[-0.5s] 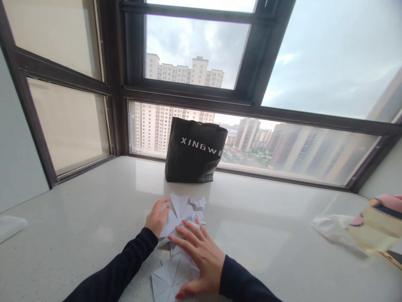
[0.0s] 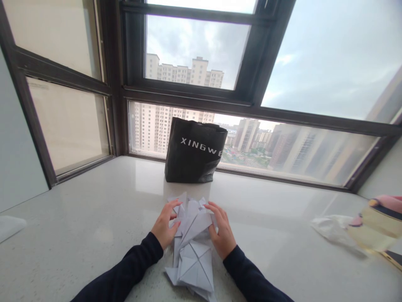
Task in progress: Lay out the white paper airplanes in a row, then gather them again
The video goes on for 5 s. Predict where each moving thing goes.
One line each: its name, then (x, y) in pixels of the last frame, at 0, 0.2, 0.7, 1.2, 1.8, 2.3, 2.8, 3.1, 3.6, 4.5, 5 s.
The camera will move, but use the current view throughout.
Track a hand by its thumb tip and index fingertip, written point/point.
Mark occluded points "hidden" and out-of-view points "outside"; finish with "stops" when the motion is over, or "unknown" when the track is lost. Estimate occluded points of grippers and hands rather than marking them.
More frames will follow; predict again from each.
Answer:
pile of white paper airplanes: (192, 245) (192, 243) (191, 243) (189, 245) (194, 218) (192, 238) (193, 243) (193, 243) (194, 241) (194, 256) (194, 256)
left hand: (178, 224)/(183, 206) (174, 211)/(176, 198) (179, 219)/(185, 208) (177, 225)/(180, 211) (161, 203)/(164, 190) (160, 202)/(161, 189) (179, 218)/(184, 211) (183, 223)/(180, 206) (182, 219)/(188, 204) (200, 265)/(196, 225) (199, 267)/(195, 227)
right hand: (212, 226)/(203, 208) (219, 222)/(210, 206) (198, 229)/(198, 214) outside/(178, 239) (209, 221)/(204, 209) (209, 214)/(214, 202) (203, 219)/(200, 215) (199, 228)/(202, 214) (206, 224)/(203, 207) (199, 231)/(194, 220) (194, 236)/(191, 224)

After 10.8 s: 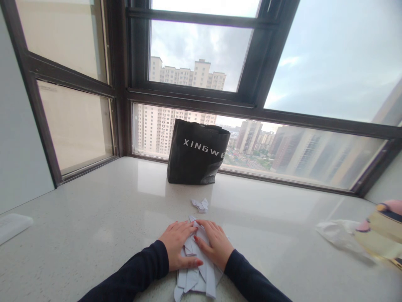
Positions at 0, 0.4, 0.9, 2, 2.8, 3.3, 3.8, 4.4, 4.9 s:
pile of white paper airplanes: (196, 258) (196, 258) (196, 258) (195, 249) (187, 233) (185, 226) (188, 231) (195, 236) (197, 234)
small folded white paper airplane: (200, 206) (200, 206) (200, 206) (200, 206) (200, 205) (213, 205) (210, 204) stops
right hand: (197, 238)/(195, 225) (197, 238)/(194, 225) (200, 239)/(195, 223) (219, 222)/(213, 212) (208, 215)/(203, 205) (218, 211)/(217, 206) (217, 211)/(215, 207) (219, 209)/(216, 205) (215, 209)/(211, 206)

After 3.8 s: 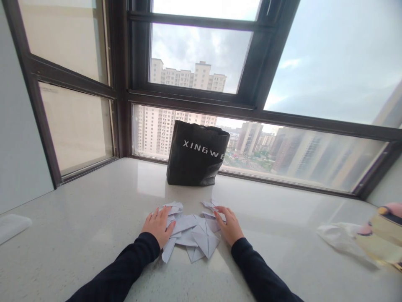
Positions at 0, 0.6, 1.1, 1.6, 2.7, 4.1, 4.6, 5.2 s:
pile of white paper airplanes: (187, 232) (193, 238) (195, 236) (181, 235) (163, 221) (130, 235) (128, 232) (125, 229)
small folded white paper airplane: (209, 206) (208, 204) (208, 204) (200, 211) (195, 208) (162, 210) (155, 210) (155, 210)
left hand: (172, 223)/(171, 210) (177, 216)/(177, 208) (184, 252)/(191, 221) (219, 301)/(226, 272) (193, 238)/(185, 233) (176, 241)/(176, 241) unknown
right hand: (217, 213)/(214, 209) (218, 211)/(215, 206) (214, 211)/(210, 208) (207, 216)/(199, 210) (212, 213)/(206, 216) (175, 203)/(170, 201) (172, 204)/(163, 215) (179, 214)/(172, 222)

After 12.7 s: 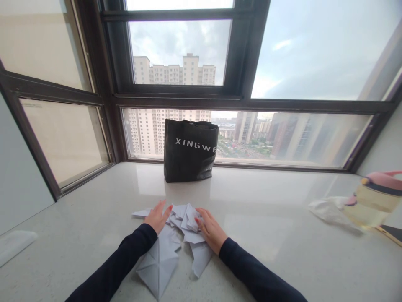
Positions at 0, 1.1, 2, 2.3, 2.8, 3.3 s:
pile of white paper airplanes: (173, 237) (182, 231) (183, 232) (181, 233) (181, 233) (186, 229)
small folded white paper airplane: (156, 209) (156, 209) (198, 219) (194, 219) (205, 208) (224, 199)
right hand: (197, 219)/(195, 211) (203, 224)/(200, 209) (204, 220)/(201, 209) (198, 226)/(199, 210) (205, 213)/(207, 212) (226, 202)/(228, 198)

